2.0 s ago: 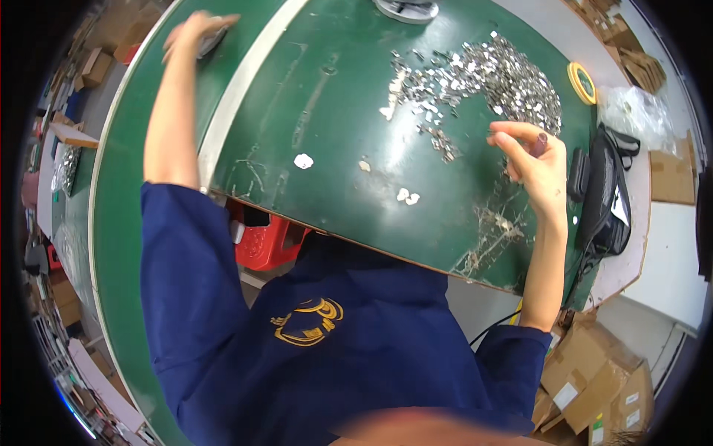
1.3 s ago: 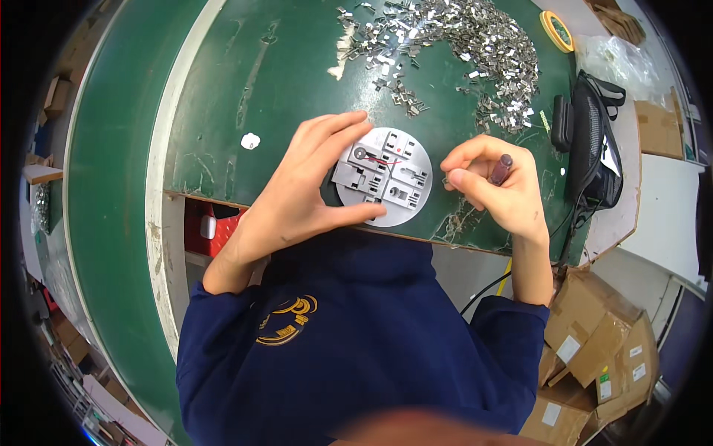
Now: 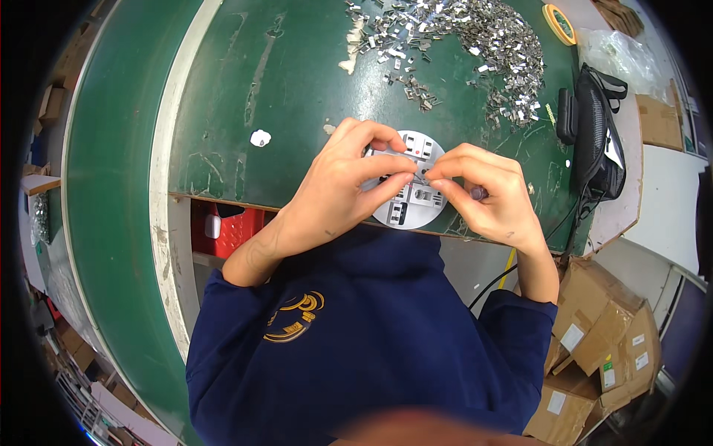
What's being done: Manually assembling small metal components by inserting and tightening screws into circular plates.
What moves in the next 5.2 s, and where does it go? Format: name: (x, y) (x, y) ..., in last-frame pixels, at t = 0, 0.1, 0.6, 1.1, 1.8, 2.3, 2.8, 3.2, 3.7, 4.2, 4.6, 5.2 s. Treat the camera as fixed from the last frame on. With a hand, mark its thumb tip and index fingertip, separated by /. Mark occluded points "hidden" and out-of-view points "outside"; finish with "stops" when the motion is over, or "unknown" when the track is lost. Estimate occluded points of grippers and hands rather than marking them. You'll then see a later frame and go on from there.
small screwdriver with dark purple handle: (478, 192) (476, 191) (478, 185) (442, 199) (439, 180) (490, 155) (550, 128) (475, 117) (474, 121) (494, 169) (494, 187) (488, 193)
small metal clip: (423, 174) (422, 174) (423, 171) (405, 165) (404, 163) hidden hidden hidden hidden hidden hidden hidden
small metal clip: hidden hidden hidden hidden hidden hidden hidden (439, 105) (442, 110) (436, 161) (432, 175) (426, 179)
left hand: (398, 178)/(414, 166) (399, 178)/(414, 166) (400, 177)/(413, 166) (386, 169)/(394, 158) (390, 182)/(398, 150) (401, 233)/(403, 141) (402, 231)/(402, 142) unknown
right hand: (441, 182)/(435, 175) (439, 182)/(434, 175) (440, 176)/(436, 168) (426, 176)/(417, 163) (421, 167)/(427, 173) (503, 97)/(486, 171) (494, 92)/(488, 128) (448, 111)/(448, 100) (448, 113)/(449, 105) (445, 167)/(442, 156) (441, 182)/(443, 173) (437, 187)/(437, 178)

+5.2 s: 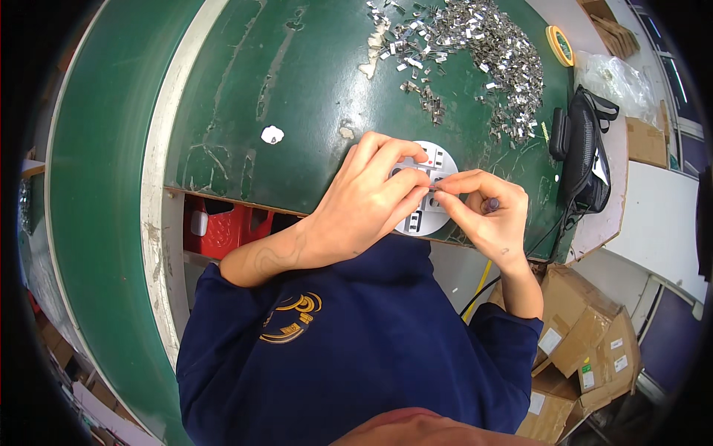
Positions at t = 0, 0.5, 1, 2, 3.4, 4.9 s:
round gray plastic plate: (414, 188) (414, 189) (414, 189) (412, 187) (92, 107) (92, 107)
small screwdriver with dark purple handle: (490, 205) (472, 195) (461, 191) hidden (459, 107) (493, 170)
small metal clip: (432, 188) (421, 181) (418, 179) hidden hidden hidden
small metal clip: hidden hidden hidden hidden (431, 99) (434, 167)
left hand: (416, 194)/(419, 184) (403, 191)/(405, 178) (407, 187)/(409, 173) (405, 227)/(417, 138) unknown
right hand: (441, 197)/(443, 188) (433, 187)/(433, 178) (427, 185)/(430, 180) (524, 174)/(489, 212) (444, 103)/(441, 86) (446, 169)/(444, 163)

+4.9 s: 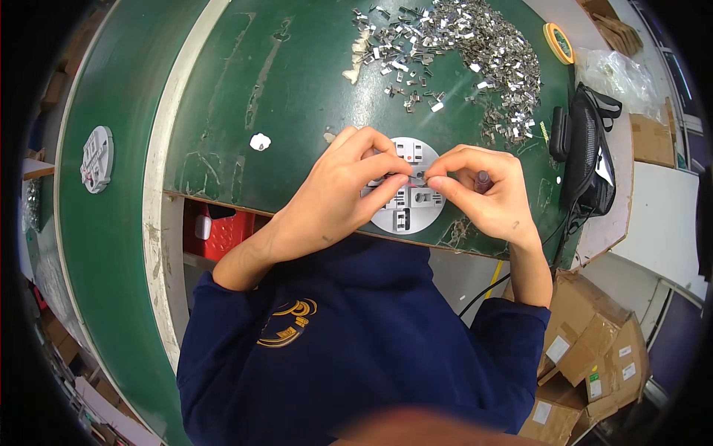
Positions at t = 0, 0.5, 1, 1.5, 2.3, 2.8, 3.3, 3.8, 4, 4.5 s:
small screwdriver with dark purple handle: (482, 181) (473, 174) (445, 199) (434, 204) (474, 166) (502, 137) (465, 135) (486, 118) (467, 109) (500, 112)
small metal clip: (421, 180) (416, 173) (404, 174) (402, 178) hidden hidden hidden hidden hidden hidden
small metal clip: hidden hidden hidden hidden hidden (439, 105) (439, 105) (439, 105) (437, 99) (455, 113)
left hand: (396, 182)/(408, 170) (397, 183)/(407, 174) (389, 183)/(390, 172) (388, 185)/(390, 175) (398, 241)/(391, 154) stops
right hand: (433, 182)/(432, 175) (426, 176)/(425, 170) (415, 177)/(419, 171) (413, 182)/(413, 178) (503, 127)/(470, 188) (473, 111)/(470, 128) (447, 119)/(443, 111) (462, 105)/(459, 94) (451, 104)/(451, 94) (461, 111)/(462, 110)

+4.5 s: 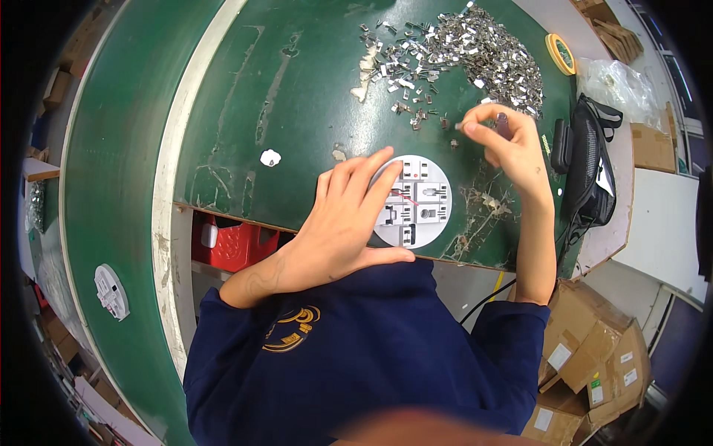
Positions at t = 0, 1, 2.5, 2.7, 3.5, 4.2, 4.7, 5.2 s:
round gray plastic plate: (407, 202) (408, 203) (405, 202) (404, 201) (404, 204) (404, 209) (406, 207) (336, 179)
small screwdriver with dark purple handle: (502, 125) (475, 217) (457, 243) (464, 220) (443, 212) (530, 213) (479, 231) (456, 188)
small metal clip: (459, 126) (417, 209) (419, 202) (412, 201) (404, 197) hidden hidden hidden
left hand: (405, 248)/(399, 161) (405, 220)/(409, 207) (399, 211)/(408, 198) (392, 207)/(400, 195) (391, 201)/(392, 192) (401, 243)/(407, 163) (401, 248)/(404, 156) (331, 198)/(303, 106)
right hand: (465, 124)/(466, 124) (426, 215)/(421, 203) (429, 209)/(430, 204) (426, 204)/(427, 197) (432, 206)/(420, 199) (503, 186)/(488, 232) (465, 185)/(444, 229) (510, 131)/(481, 172)

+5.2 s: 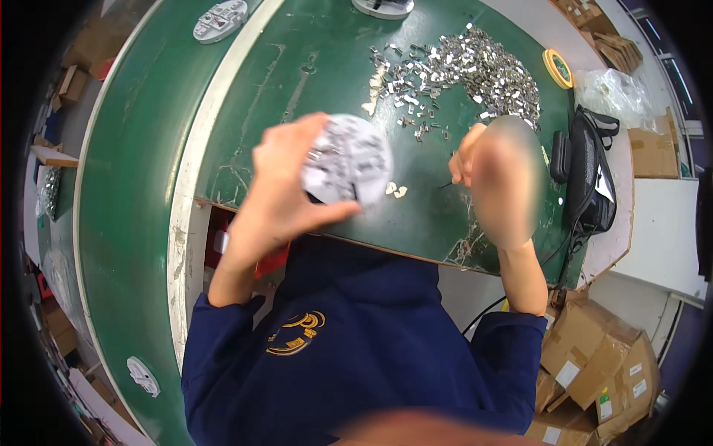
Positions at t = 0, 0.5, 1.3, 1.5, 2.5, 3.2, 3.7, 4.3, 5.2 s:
round gray plastic plate: (346, 162) (144, 131) stops
round gray plastic plate: (219, 21) (219, 21) (388, 155) (406, 198) (411, 201) (407, 196) (403, 198) stops
small screwdriver with dark purple handle: (452, 183) (477, 167) (503, 149) (506, 165) (479, 199) (445, 208) (436, 220) (421, 229) (493, 186)
small metal clip: hidden hidden (455, 154) (458, 168) (425, 191) (407, 186) (406, 193) (403, 195) hidden
left hand: (341, 202)/(319, 115) (214, 64)/(167, 72) (373, 200)/(386, 106) (386, 246)/(418, 162) (401, 199)/(409, 190) (392, 197)/(394, 186) (392, 200)/(394, 189) (391, 204)/(394, 191) (401, 252)/(405, 173)
right hand: (497, 129)/(474, 168) (463, 125)/(459, 130) (461, 154)/(463, 153) (462, 170)/(461, 166) (439, 195)/(437, 186) (429, 195)/(424, 186) (440, 209)/(420, 190) (427, 215)/(419, 201) (439, 175)/(452, 202)

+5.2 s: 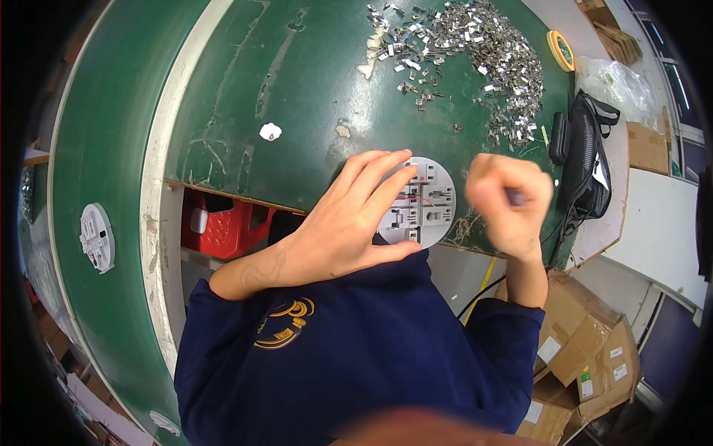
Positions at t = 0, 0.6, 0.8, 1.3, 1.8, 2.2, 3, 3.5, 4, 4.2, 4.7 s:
round gray plastic plate: (412, 203) (413, 205) (413, 204) (415, 195) hidden hidden (415, 188) (413, 181) (416, 171) (397, 167) (400, 142)
small screwdriver with dark purple handle: (516, 197) (515, 190) (515, 187) (514, 179) hidden hidden hidden (533, 165) (442, 96) (459, 89) (488, 80)
right hand: (460, 182)/(469, 207) (505, 150)/(493, 205) (505, 155)/(492, 205) (546, 145)/(496, 198) (539, 152)/(490, 195) (509, 160)/(472, 200) (478, 199)/(484, 200) (510, 161)/(498, 178) (440, 99)/(442, 87) (457, 86)/(461, 75) (479, 75)/(479, 60)

